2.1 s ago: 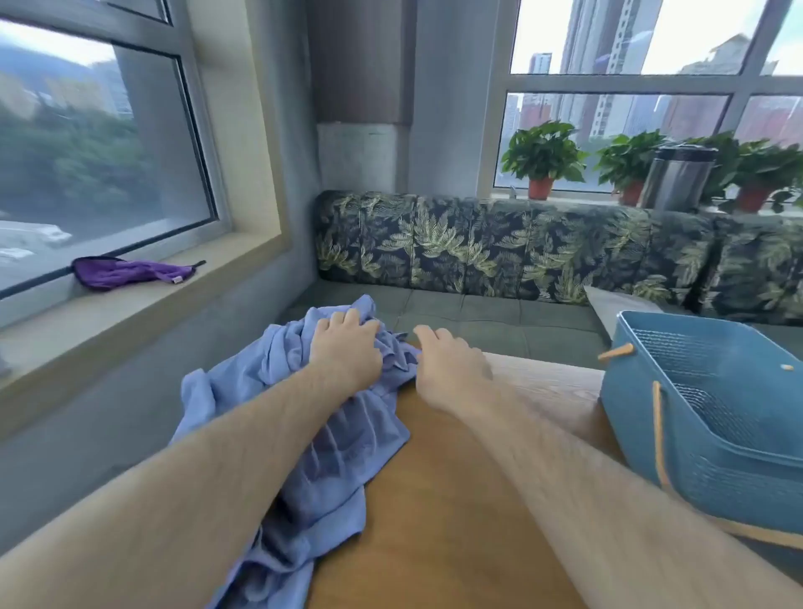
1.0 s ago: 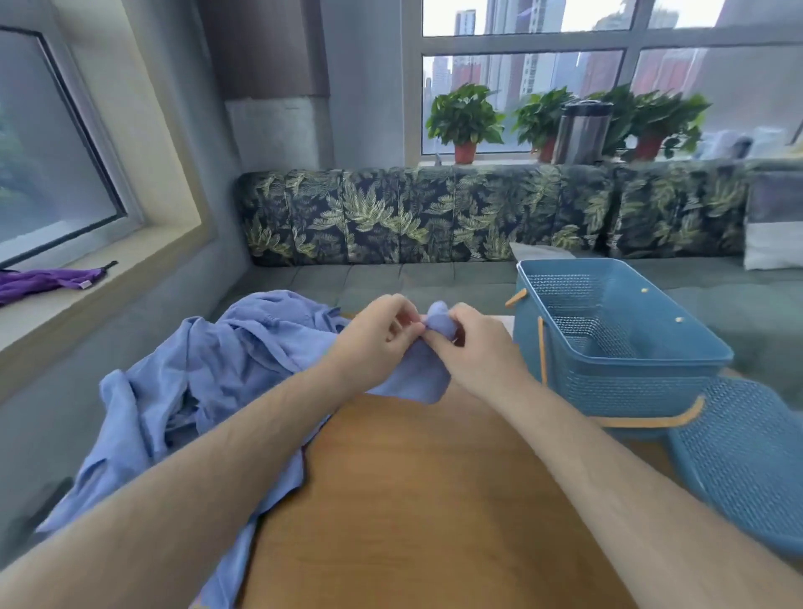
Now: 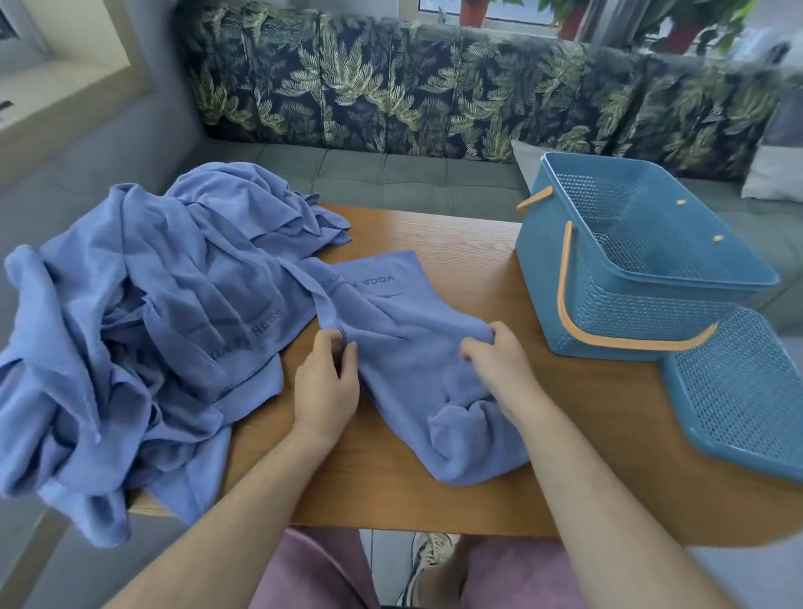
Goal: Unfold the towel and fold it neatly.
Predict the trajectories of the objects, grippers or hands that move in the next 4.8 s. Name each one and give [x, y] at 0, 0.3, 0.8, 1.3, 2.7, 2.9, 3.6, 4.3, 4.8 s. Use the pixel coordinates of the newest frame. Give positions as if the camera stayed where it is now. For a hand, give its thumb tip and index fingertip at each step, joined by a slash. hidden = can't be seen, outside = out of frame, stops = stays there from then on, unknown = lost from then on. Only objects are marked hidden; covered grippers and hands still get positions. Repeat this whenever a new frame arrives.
blue yoga fitness towel: [412, 358] [412, 365] [417, 358] [432, 279] [437, 227] [424, 321] [426, 338] [427, 404] [426, 446]
left hand: [352, 344]/[346, 348] [345, 331]/[346, 337] [316, 286]/[314, 314] [283, 90]/[290, 135] [323, 211]/[320, 211] [337, 380]/[339, 372] [369, 391]/[353, 389] [422, 469]/[406, 422] [419, 433]/[406, 384]
right hand: [465, 347]/[471, 342] [460, 350]/[445, 361] [520, 278]/[517, 285] [616, 160]/[597, 143] [557, 243]/[546, 235] [512, 374]/[505, 366] [504, 402]/[510, 387] [456, 476]/[468, 435] [443, 441]/[452, 394]

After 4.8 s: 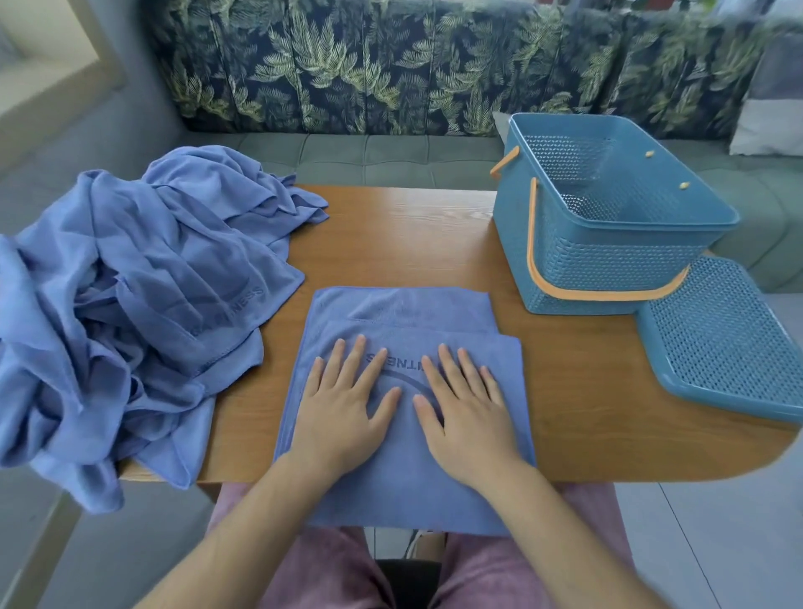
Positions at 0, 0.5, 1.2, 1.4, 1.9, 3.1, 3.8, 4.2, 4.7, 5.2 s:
blue yoga fitness towel: [404, 404] [405, 418] [401, 416] [401, 409] [404, 398] [400, 352] [396, 302] [406, 179] [404, 346] [404, 335]
left hand: [395, 392]/[382, 348] [347, 337]/[344, 336] [332, 321]/[329, 326] [327, 318]/[325, 321] [321, 304]/[319, 309] [279, 229]/[273, 233] [253, 154]/[253, 163] [250, 115]/[258, 122] [289, 395]/[290, 402] [307, 292]/[308, 298]
right hand: [419, 398]/[428, 354] [481, 353]/[479, 343] [494, 348]/[496, 347] [481, 331]/[473, 326] [479, 315]/[484, 320] [512, 265]/[520, 260] [546, 171]/[556, 178] [546, 160]/[536, 149] [509, 417]/[504, 414] [502, 308]/[498, 315]

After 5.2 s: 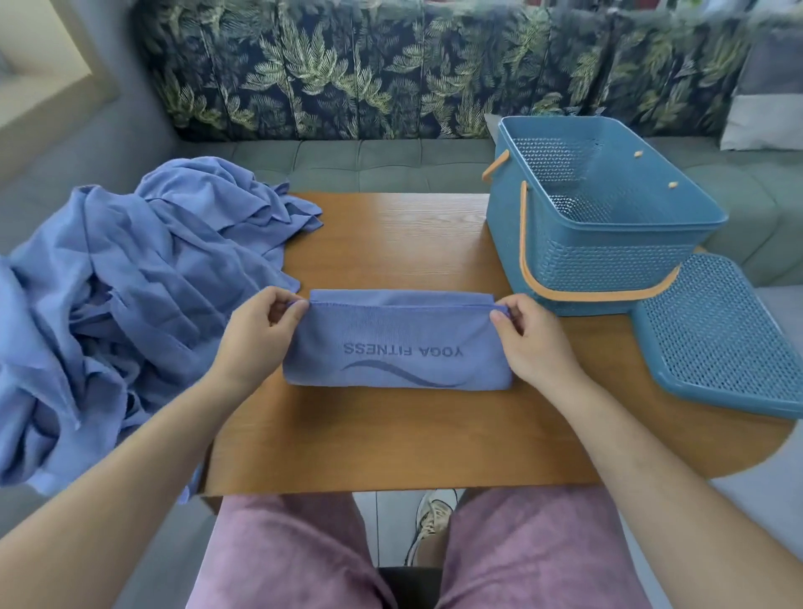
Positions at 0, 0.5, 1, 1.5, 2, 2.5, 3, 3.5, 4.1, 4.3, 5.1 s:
blue yoga fitness towel: [399, 342] [393, 326] [394, 326] [399, 324] [387, 351] [386, 353] [390, 370] [376, 354] [378, 335] [379, 337] [359, 223]
left hand: [302, 302]/[303, 308] [316, 285]/[303, 285] [368, 320]/[368, 292] [340, 321]/[342, 295] [354, 418]/[351, 401] [336, 445]/[350, 416] [336, 422]/[341, 427] [328, 311]/[333, 337] [384, 349]/[380, 316] [379, 372]/[372, 325] [346, 247]/[350, 234]
right hand: [497, 312]/[492, 319] [475, 297]/[492, 284] [417, 323]/[426, 295] [384, 352]/[388, 339] [435, 409]/[420, 397] [447, 443]/[421, 413] [449, 419]/[442, 425] [421, 319]/[429, 341] [387, 338]/[385, 313] [397, 369]/[399, 336] [370, 247]/[370, 227]

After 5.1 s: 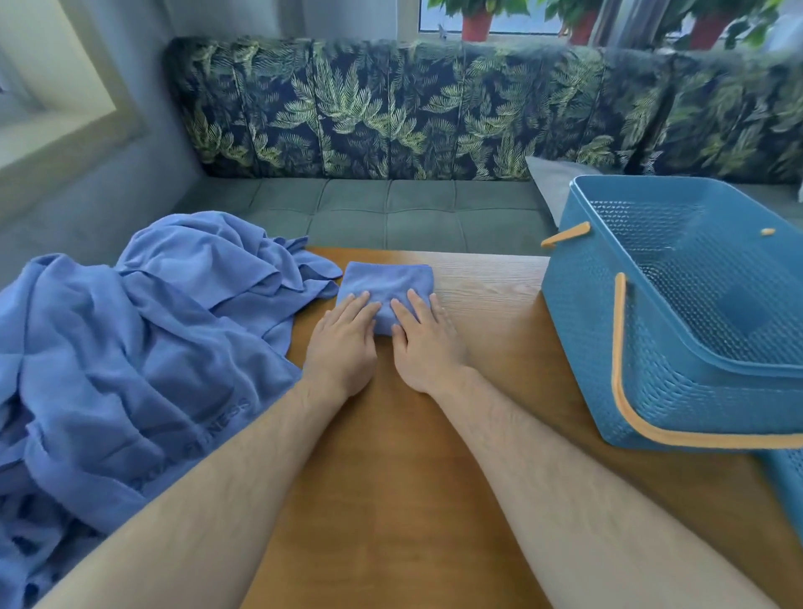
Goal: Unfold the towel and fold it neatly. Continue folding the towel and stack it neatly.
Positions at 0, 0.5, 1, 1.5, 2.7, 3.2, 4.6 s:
blue yoga fitness towel: [151, 370] [151, 370] [151, 370] [151, 444] [431, 500] [424, 423] [462, 410]
left hand: [368, 326]/[375, 306] [354, 349]/[356, 330] [84, 373]/[49, 350] [108, 372]/[141, 372] [485, 537]/[486, 511] [296, 323]/[319, 322] outside
right hand: [398, 327]/[399, 298] [374, 367]/[367, 337] [142, 360]/[144, 326] [132, 312]/[146, 359] [495, 506]/[481, 507] [625, 355]/[605, 336] outside

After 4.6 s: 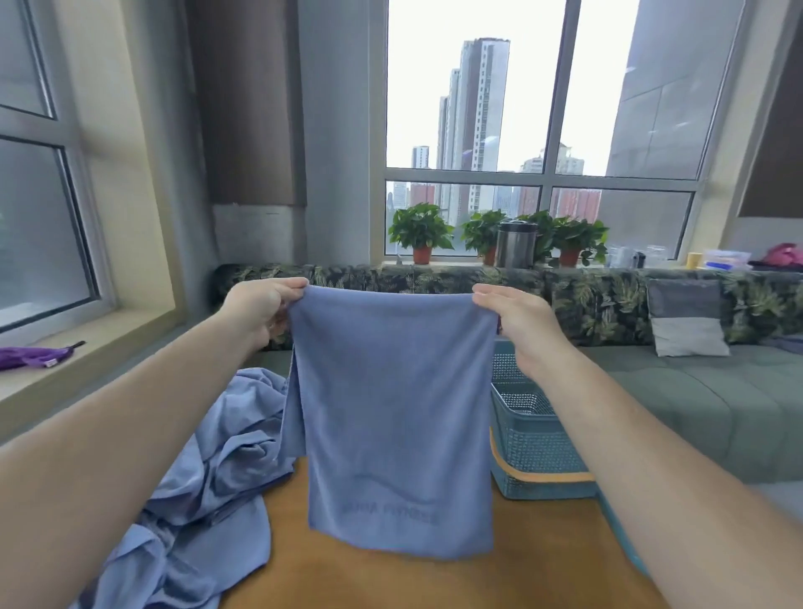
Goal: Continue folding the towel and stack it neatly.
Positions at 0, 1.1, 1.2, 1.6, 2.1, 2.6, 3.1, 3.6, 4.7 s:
blue yoga fitness towel: [395, 421] [400, 534] [401, 536] [403, 536] [391, 594] outside outside outside [400, 606]
left hand: [303, 296]/[311, 283] [312, 589]/[313, 588] [315, 593]/[315, 594] [387, 552]/[379, 516] [378, 584]/[370, 535] [367, 558]/[370, 543] [364, 533]/[343, 530] [332, 509]/[324, 512] [329, 507]/[319, 509]
right hand: [473, 299]/[471, 289] [504, 599]/[498, 588] [500, 601]/[498, 584] [420, 558]/[436, 519] [401, 583]/[416, 536] [429, 551]/[432, 554] [448, 516]/[453, 518] [470, 501]/[477, 510] [475, 504]/[477, 508]

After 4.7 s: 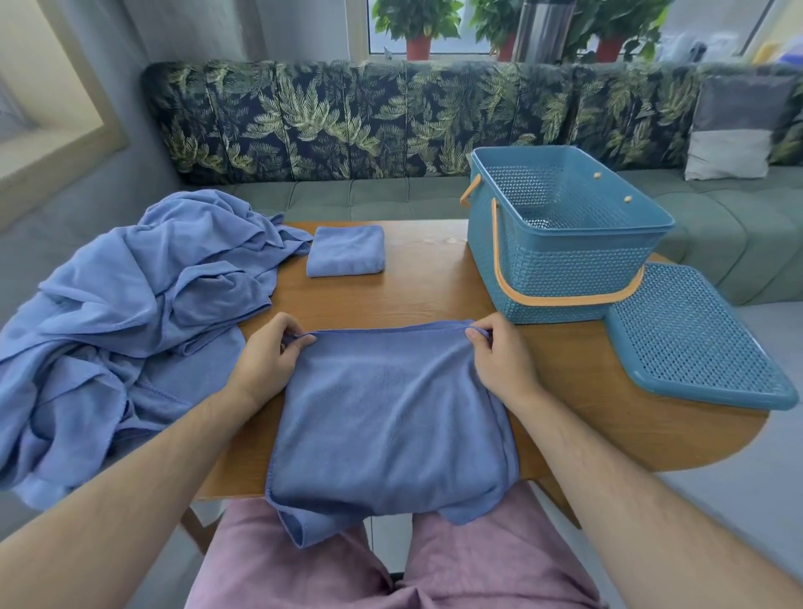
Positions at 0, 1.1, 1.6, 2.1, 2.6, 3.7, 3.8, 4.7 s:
blue yoga fitness towel: [391, 421] [368, 234] [357, 234] [371, 330] [381, 353] [377, 345] [375, 344] [393, 380]
left hand: [311, 337]/[300, 340] [141, 87]/[111, 63] [189, 103]/[195, 114] [248, 334]/[250, 340] [291, 305]/[288, 311] [333, 325]/[332, 304] [332, 325]/[331, 305] [356, 430]/[347, 428]
right hand: [472, 331]/[473, 335] [556, 42]/[564, 9] [496, 94]/[492, 106] [497, 329]/[499, 333] [472, 300]/[473, 308] [421, 325]/[430, 304] [420, 327]/[428, 303] [434, 455]/[427, 434]

